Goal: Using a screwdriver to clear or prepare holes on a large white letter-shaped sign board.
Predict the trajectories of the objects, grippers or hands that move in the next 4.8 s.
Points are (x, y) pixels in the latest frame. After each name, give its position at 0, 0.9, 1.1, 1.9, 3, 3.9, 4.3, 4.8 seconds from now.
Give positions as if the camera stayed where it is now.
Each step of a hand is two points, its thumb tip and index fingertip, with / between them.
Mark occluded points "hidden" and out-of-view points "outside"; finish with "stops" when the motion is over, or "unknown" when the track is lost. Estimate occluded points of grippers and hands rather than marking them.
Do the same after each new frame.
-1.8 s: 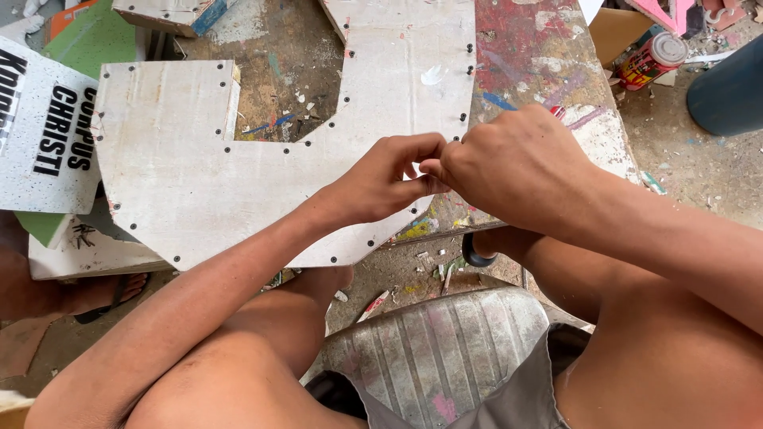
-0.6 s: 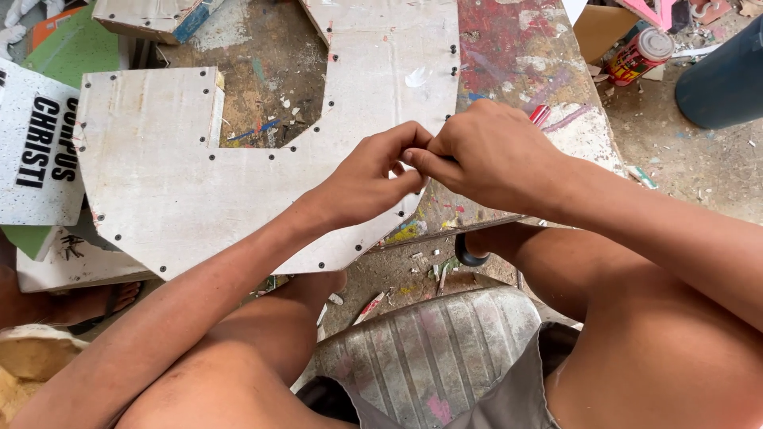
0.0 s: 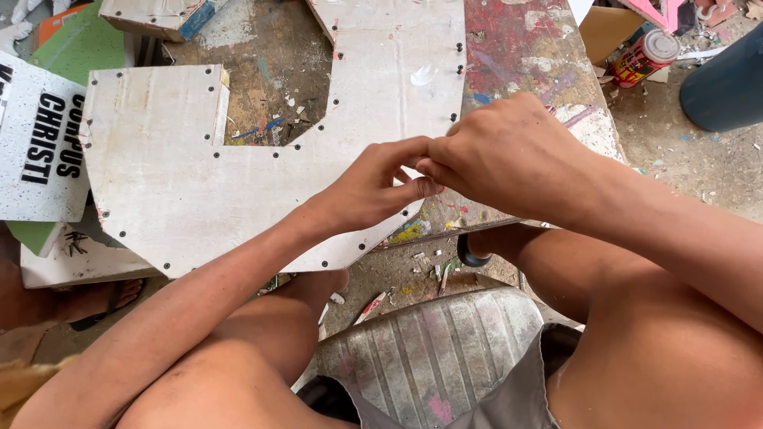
black drill-bit-like screwdriver tool: hidden (447, 239) (453, 218) (444, 161) (438, 158) (436, 165) (442, 170) (441, 162)
left hand: (441, 184)/(454, 170) (425, 204)/(436, 209) (424, 194)/(435, 201) (432, 179)/(445, 176) (428, 165)/(438, 186) (423, 170)/(433, 170) (430, 187)/(437, 170) (426, 185)/(432, 178)
right hand: (421, 159)/(476, 170) (461, 242)/(474, 228) (469, 219)/(470, 216) (457, 128)/(448, 130) (467, 139)/(453, 132) (448, 147)/(489, 156) (447, 156)/(496, 161) (447, 166)/(456, 152)

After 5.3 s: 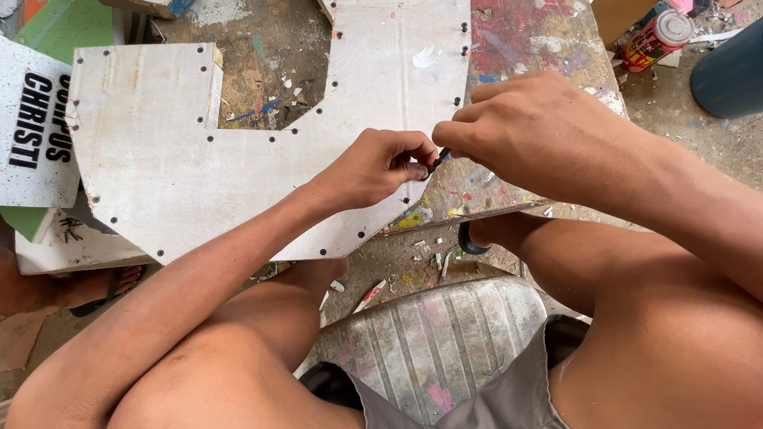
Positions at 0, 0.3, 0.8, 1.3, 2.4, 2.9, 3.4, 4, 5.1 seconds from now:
black drill-bit-like screwdriver tool: (441, 156) (440, 150) hidden hidden hidden hidden (427, 169) (452, 145) (442, 134)
left hand: (426, 172)/(429, 171) (421, 170)/(433, 167) (434, 169)/(427, 179) (421, 183)/(429, 190) (423, 179)/(441, 182) (428, 178)/(431, 180) (428, 170)/(428, 179) (440, 183)/(450, 177) (432, 176)/(436, 161)
right hand: (486, 155)/(483, 150) (482, 136)/(474, 137) (444, 163)/(458, 166) (419, 154)/(457, 172) (449, 155)/(462, 160) (418, 145)/(475, 167) (436, 156)/(463, 155) (457, 111)/(491, 143) (446, 98)/(460, 98)

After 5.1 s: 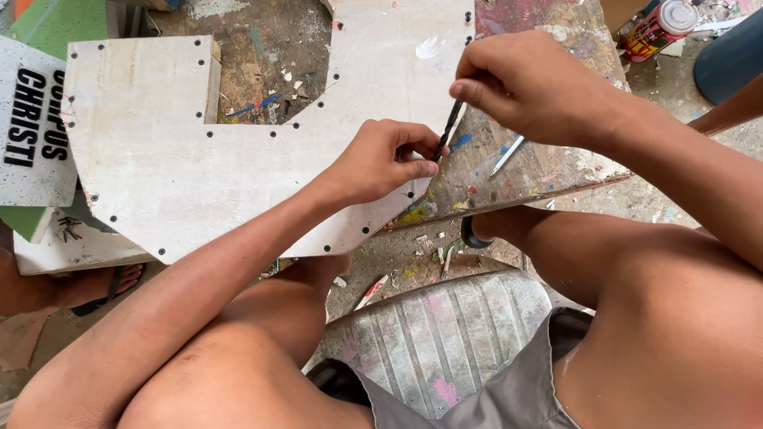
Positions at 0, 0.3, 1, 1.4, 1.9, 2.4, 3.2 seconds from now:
black drill-bit-like screwdriver tool: (449, 127) (446, 131) (431, 168) (436, 163) (442, 156) (437, 160) hidden
left hand: (439, 170)/(443, 155) (433, 172)/(441, 162) (417, 170)/(437, 171) (438, 175)/(435, 177) (430, 161)/(445, 180) (438, 170)/(436, 174) (436, 175)/(420, 175)
right hand: (454, 89)/(468, 89) (448, 107)/(460, 101) (486, 210)/(483, 167) (422, 155)/(503, 163) (485, 232)/(482, 154) (440, 147)/(496, 142) (457, 151)/(482, 170)

